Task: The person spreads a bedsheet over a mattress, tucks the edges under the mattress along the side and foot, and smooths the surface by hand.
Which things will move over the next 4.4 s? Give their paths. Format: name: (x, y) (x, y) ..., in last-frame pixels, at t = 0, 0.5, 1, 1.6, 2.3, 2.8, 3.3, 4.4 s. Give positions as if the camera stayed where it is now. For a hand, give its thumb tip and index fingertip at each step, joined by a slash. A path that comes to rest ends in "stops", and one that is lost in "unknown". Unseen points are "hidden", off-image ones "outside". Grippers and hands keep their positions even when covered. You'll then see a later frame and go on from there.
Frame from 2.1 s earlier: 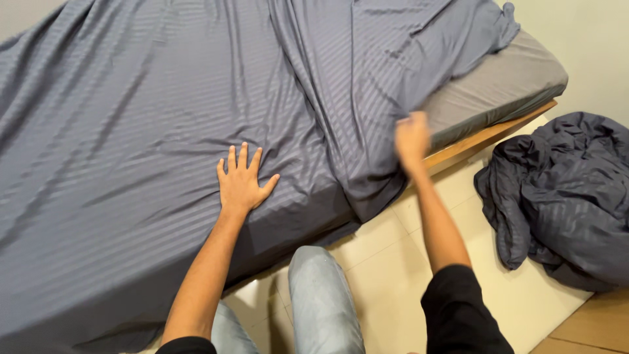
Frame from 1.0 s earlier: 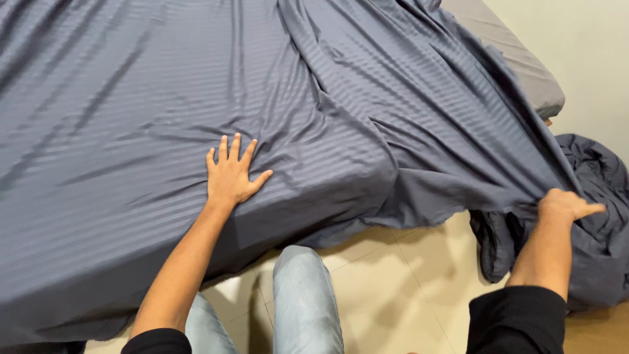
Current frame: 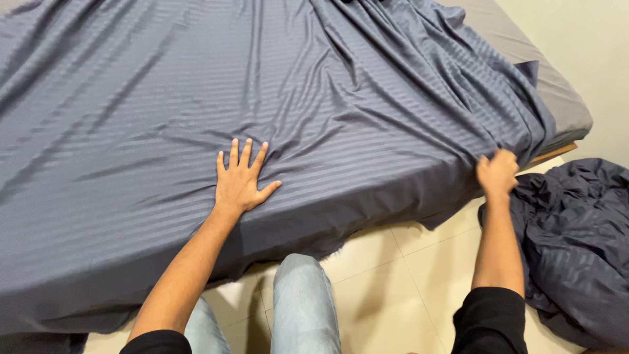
blue-gray striped bedsheet: (260, 118) (260, 123) (251, 129) (216, 149) (161, 156) (203, 118) (192, 120) (190, 129)
left hand: (281, 183)/(265, 142) (276, 185)/(259, 144) (271, 185)/(256, 153) (165, 265)/(159, 246) outside outside outside outside
right hand: (481, 156)/(497, 150) (489, 163)/(498, 170) (381, 179)/(388, 174) (342, 200)/(352, 196) (249, 212)/(255, 206) (108, 194)/(122, 161) (94, 195)/(111, 158) (101, 193)/(107, 161)

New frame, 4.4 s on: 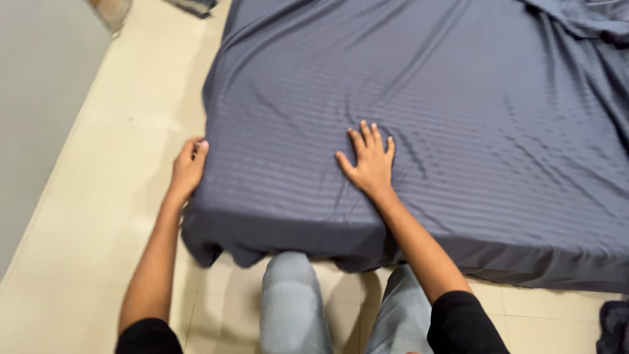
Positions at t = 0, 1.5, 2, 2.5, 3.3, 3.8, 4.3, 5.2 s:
blue-gray striped bedsheet: (418, 123) (369, 115) (377, 111) (386, 95) (390, 109) (402, 123) (416, 135) (416, 142)
left hand: (205, 145)/(202, 140) (210, 224)/(187, 209) (219, 207)/(185, 194) (295, 173)/(299, 165) (241, 181)/(239, 176) (210, 207)/(208, 200) (270, 233)/(267, 212) (262, 225)/(260, 218)
right hand: (337, 155)/(350, 129) (219, 200)/(202, 188) (222, 170)/(201, 164) (225, 169)/(196, 156) (226, 180)/(203, 171) (225, 190)/(210, 184) (314, 259)/(328, 236) (299, 244)/(308, 243)

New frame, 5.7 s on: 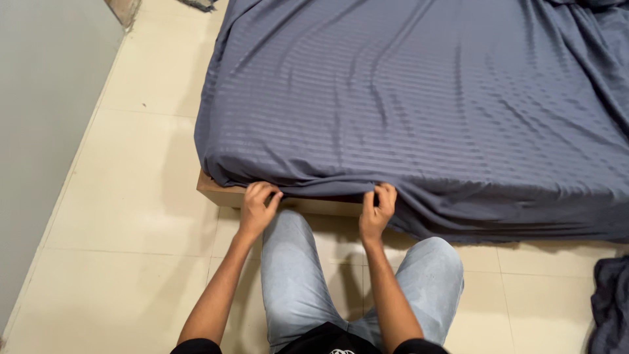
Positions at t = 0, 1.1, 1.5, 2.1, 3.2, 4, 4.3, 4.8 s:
blue-gray striped bedsheet: (413, 113) (414, 109) (414, 106) (417, 103) (409, 92) (403, 91) (410, 89) (410, 97)
left hand: (280, 193)/(277, 189) (285, 192)/(291, 180) (301, 211)/(296, 189) (300, 196)/(293, 185) (238, 132)/(204, 141) (227, 127)/(204, 132) (230, 143)/(206, 144) (199, 126)/(206, 127)
right hand: (371, 190)/(372, 192) (365, 192)/(368, 190) (328, 210)/(342, 193) (308, 206)/(330, 194) (294, 213)/(307, 180) (249, 191)/(269, 174) (252, 218)/(268, 183) (311, 201)/(319, 175)

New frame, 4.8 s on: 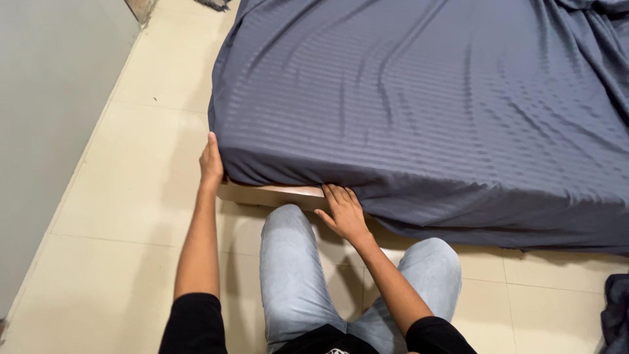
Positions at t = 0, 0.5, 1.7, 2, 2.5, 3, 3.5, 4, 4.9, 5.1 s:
blue-gray striped bedsheet: (423, 113) (431, 118) (444, 124) (440, 123) (439, 122) (438, 118) (433, 116) (423, 106) (414, 105) (416, 105)
left hand: (210, 130)/(216, 131) (310, 206)/(309, 195) (333, 209)/(340, 203) (345, 216)/(342, 200) (343, 219)/(346, 197) (356, 230)/(355, 199) (309, 208)/(302, 195) (265, 182)/(252, 184) (205, 165)/(206, 158) (218, 171)/(213, 165)
right hand: (317, 211)/(327, 185) (368, 219)/(371, 203) (409, 215)/(412, 211) (383, 225)/(394, 213) (380, 231)/(393, 214) (365, 229)/(378, 200) (362, 222)/(373, 196) (328, 216)/(349, 188) (293, 218)/(305, 185) (287, 216)/(307, 184)

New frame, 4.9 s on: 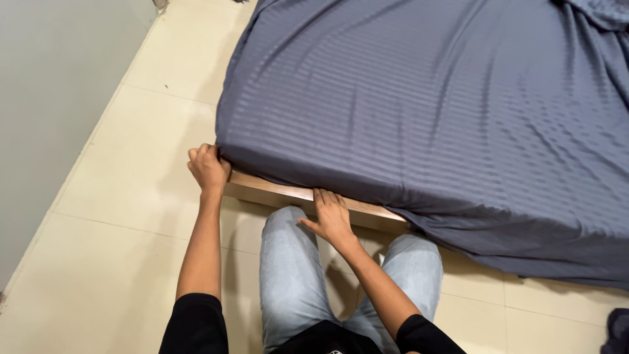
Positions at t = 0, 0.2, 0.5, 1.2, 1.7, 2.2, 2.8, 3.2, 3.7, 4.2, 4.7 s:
left hand: (217, 157)/(219, 150) (230, 165)/(225, 158) (227, 154)/(219, 148) (234, 130)/(219, 138) (309, 126)/(300, 99) (255, 89)/(233, 73) (233, 67)/(236, 83) (229, 79)/(224, 91) (220, 122)/(219, 139) (209, 153)/(208, 157) (214, 127)/(228, 129)
right hand: (299, 219)/(315, 187) (294, 216)/(316, 186) (293, 215)/(306, 185) (279, 203)/(280, 181) (398, 145)/(411, 122) (396, 145)/(411, 121) (394, 144)/(408, 120) (394, 148)/(408, 123) (394, 148)/(409, 124) (347, 215)/(369, 189) (330, 217)/(346, 196)

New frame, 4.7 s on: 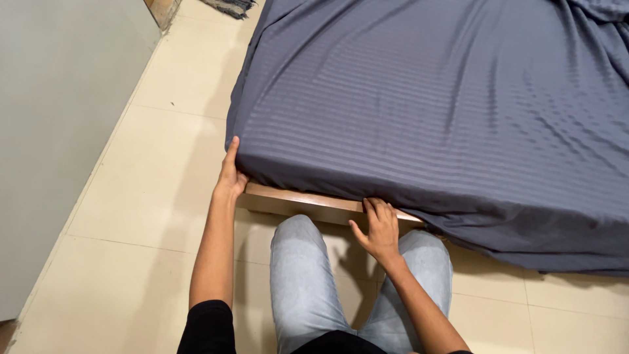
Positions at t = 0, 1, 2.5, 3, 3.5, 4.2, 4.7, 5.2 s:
blue-gray striped bedsheet: (437, 118) (456, 138) (456, 119) (440, 115) (445, 114) (491, 129) (525, 139) (513, 150)
left hand: (235, 137)/(246, 139) (331, 163)/(320, 131) (275, 45)/(264, 46) (251, 58)/(240, 72) (246, 77)/(238, 88) (343, 144)/(341, 137) (396, 197)/(388, 175) (372, 178)/(362, 163)
right hand: (352, 220)/(367, 198) (426, 238)/(425, 221) (409, 164)/(422, 133) (412, 162)/(422, 131) (411, 158)/(423, 129) (422, 160)/(425, 159) (483, 208)/(492, 206) (522, 185)/(530, 160)

